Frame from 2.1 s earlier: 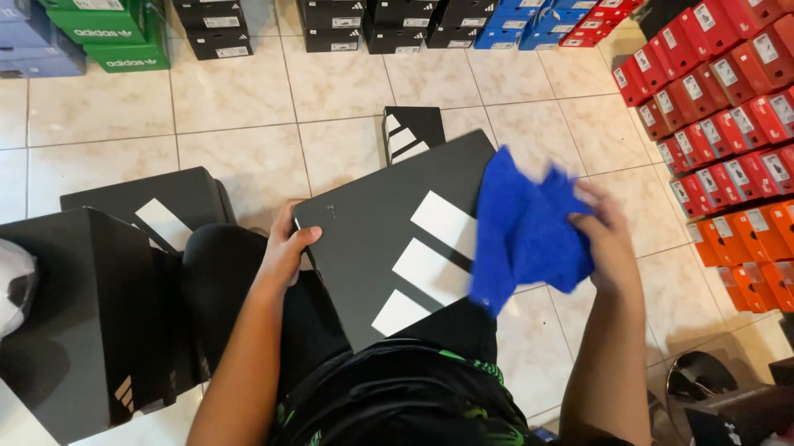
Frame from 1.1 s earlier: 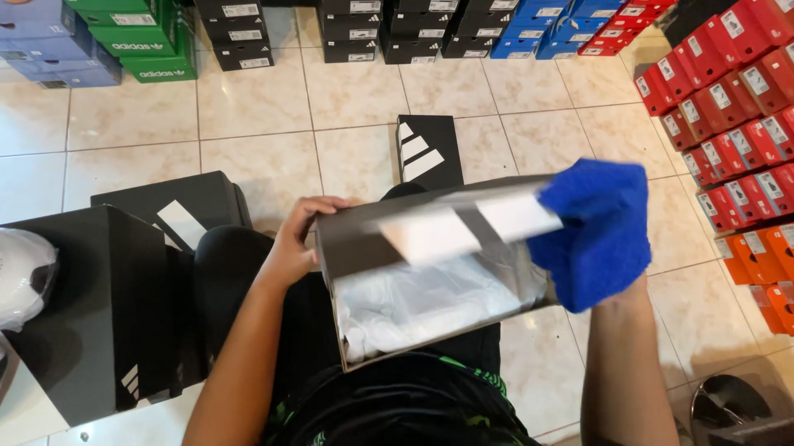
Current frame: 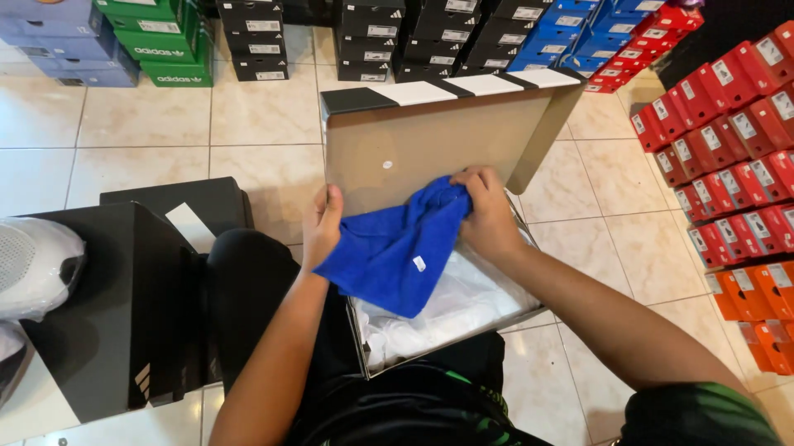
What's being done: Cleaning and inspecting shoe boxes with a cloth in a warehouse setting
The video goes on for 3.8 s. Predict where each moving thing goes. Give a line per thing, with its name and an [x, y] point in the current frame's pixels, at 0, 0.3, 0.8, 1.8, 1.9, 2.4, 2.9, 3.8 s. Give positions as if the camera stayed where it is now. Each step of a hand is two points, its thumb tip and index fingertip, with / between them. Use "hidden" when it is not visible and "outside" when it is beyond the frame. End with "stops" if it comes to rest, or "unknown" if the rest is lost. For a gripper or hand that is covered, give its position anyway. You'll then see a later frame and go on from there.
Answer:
blue cloth: [399, 245] [412, 184] [417, 191] [612, 308] [612, 313] [672, 316] [620, 344] [540, 365]
black Adidas shoe box: [437, 254] [436, 253] [424, 247] [441, 272] [436, 275] [432, 267] [446, 269] [432, 262]
left hand: [335, 196]/[348, 192] [335, 194]/[352, 202] [322, 198]/[342, 203] [341, 267]/[330, 216] [334, 268]/[318, 208] [321, 262]/[319, 210] [333, 243]/[335, 216] [320, 222]/[322, 223]
right hand: [445, 210]/[450, 182] [385, 174]/[387, 157] [418, 195]/[412, 176] [559, 293]/[534, 250] [547, 325]/[536, 256] [638, 317]/[643, 308] [565, 316]/[559, 316] [513, 323]/[490, 320]

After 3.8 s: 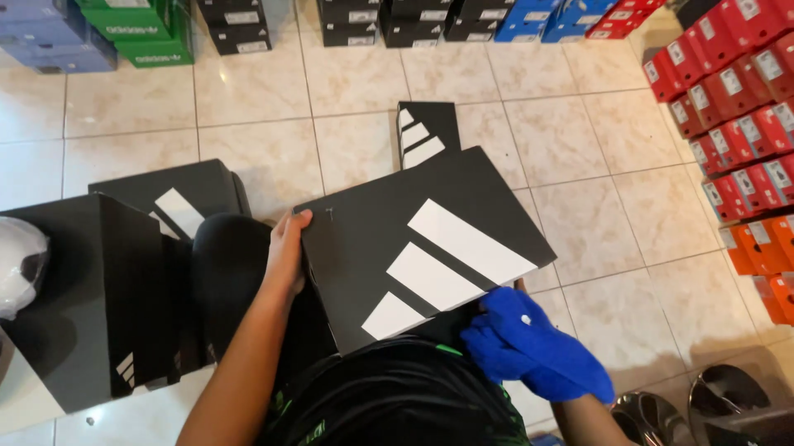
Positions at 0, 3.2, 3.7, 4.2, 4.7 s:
blue cloth: [536, 346] outside outside outside [334, 30]
black Adidas shoe box: [424, 245] outside outside outside hidden
left hand: [310, 211]/[313, 211] outside outside outside [346, 55]/[355, 28]
right hand: [508, 304]/[485, 302] outside outside outside [388, 70]/[407, 83]

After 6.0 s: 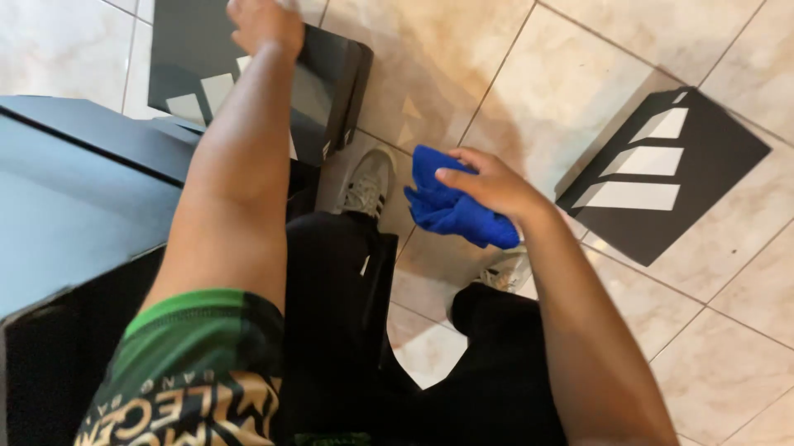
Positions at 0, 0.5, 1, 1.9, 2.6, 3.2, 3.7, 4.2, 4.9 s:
blue cloth: [455, 202] [365, 175] [375, 171] outside outside outside outside outside outside
black Adidas shoe box: [242, 84] [255, 89] [279, 89] outside outside outside outside outside outside
left hand: outside outside/[150, 5] outside outside/[455, 399] outside/[438, 396] outside/[441, 425] outside/[435, 394] outside/[431, 376] outside/[446, 383]
right hand: [441, 177]/[438, 162] [356, 138]/[365, 126] [366, 112]/[373, 95] outside outside outside outside/[504, 442] outside outside

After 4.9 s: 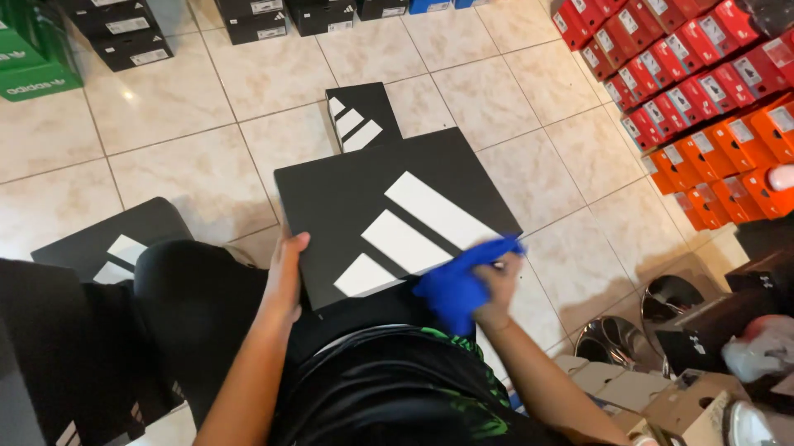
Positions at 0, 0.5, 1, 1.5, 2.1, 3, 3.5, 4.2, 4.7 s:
blue cloth: [462, 284] [374, 324] [365, 280] [326, 256] [222, 225] [261, 286] [128, 137] [444, 25] [508, 57]
black Adidas shoe box: [395, 218] [402, 212] [410, 237] [414, 232] [405, 233] [410, 232] [404, 222] [391, 187] [384, 187]
left hand: [306, 235]/[299, 221] [321, 238]/[306, 222] [315, 251]/[304, 234] [353, 250]/[357, 212] [302, 213]/[304, 206] [305, 294]/[307, 281] [289, 221]/[289, 129] [431, 98]/[422, 103] [492, 116]/[487, 116]
right hand: [446, 275]/[451, 267] [377, 300]/[369, 303] [428, 224]/[434, 169] [428, 235]/[421, 194] [414, 241]/[423, 197] [449, 250]/[434, 206] [540, 160]/[513, 137] [478, 132]/[478, 121] [471, 145]/[473, 127]

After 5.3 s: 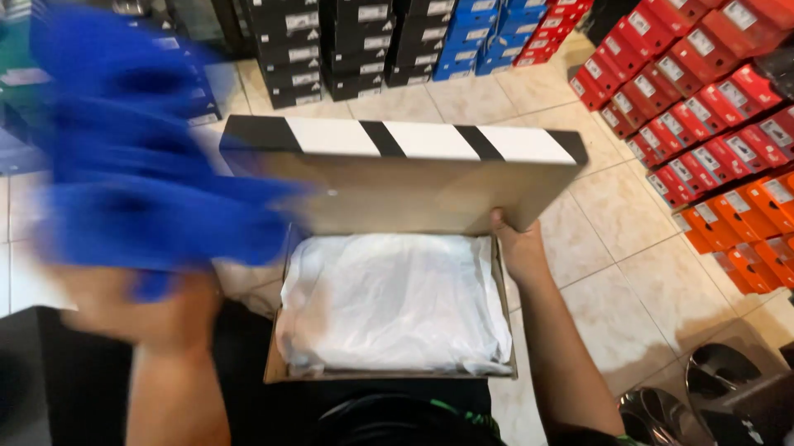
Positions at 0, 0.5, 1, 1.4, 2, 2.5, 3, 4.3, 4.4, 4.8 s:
blue cloth: [143, 161] [239, 290] [241, 317] [164, 291] [260, 428] [260, 428] [235, 272] outside outside outside
black Adidas shoe box: [397, 254] [370, 336] [386, 343] [408, 244] [439, 306] [415, 320] [309, 189] outside outside outside
left hand: [212, 224]/[200, 240] [257, 268]/[268, 269] [288, 302]/[291, 294] [244, 276]/[230, 264] [271, 288]/[283, 261] [325, 357]/[339, 326] [296, 311]/[303, 281] [244, 54]/[227, 48] [237, 38]/[223, 31] outside
right hand: [495, 214]/[495, 203] [514, 310]/[514, 235] [517, 305]/[512, 321] [548, 272]/[520, 273] [516, 202]/[496, 196] [506, 195]/[474, 192] [431, 285]/[425, 250] [353, 36]/[350, 49] [341, 24]/[339, 38] [323, 7]/[330, 11]

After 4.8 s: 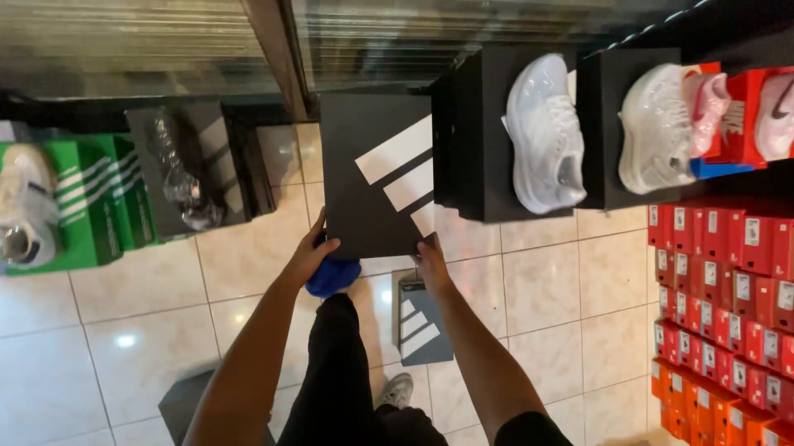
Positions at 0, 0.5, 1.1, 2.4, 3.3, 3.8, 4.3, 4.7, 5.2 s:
blue cloth: [333, 275] [355, 204] outside [202, 398] outside outside outside outside outside
black Adidas shoe box: [378, 173] [387, 136] [376, 159] hidden hidden hidden hidden hidden hidden
black Adidas shoe box: [189, 406] [189, 406] [189, 406] [195, 380] [221, 388] outside outside outside outside
left hand: [341, 238]/[325, 206] [361, 212]/[341, 189] [341, 338]/[346, 320] [143, 377]/[127, 388] [173, 377]/[166, 379] outside outside outside outside
right hand: [416, 241]/[421, 229] [431, 212]/[424, 210] [352, 365]/[364, 316] [267, 365]/[267, 352] [288, 372]/[293, 345] outside outside outside outside

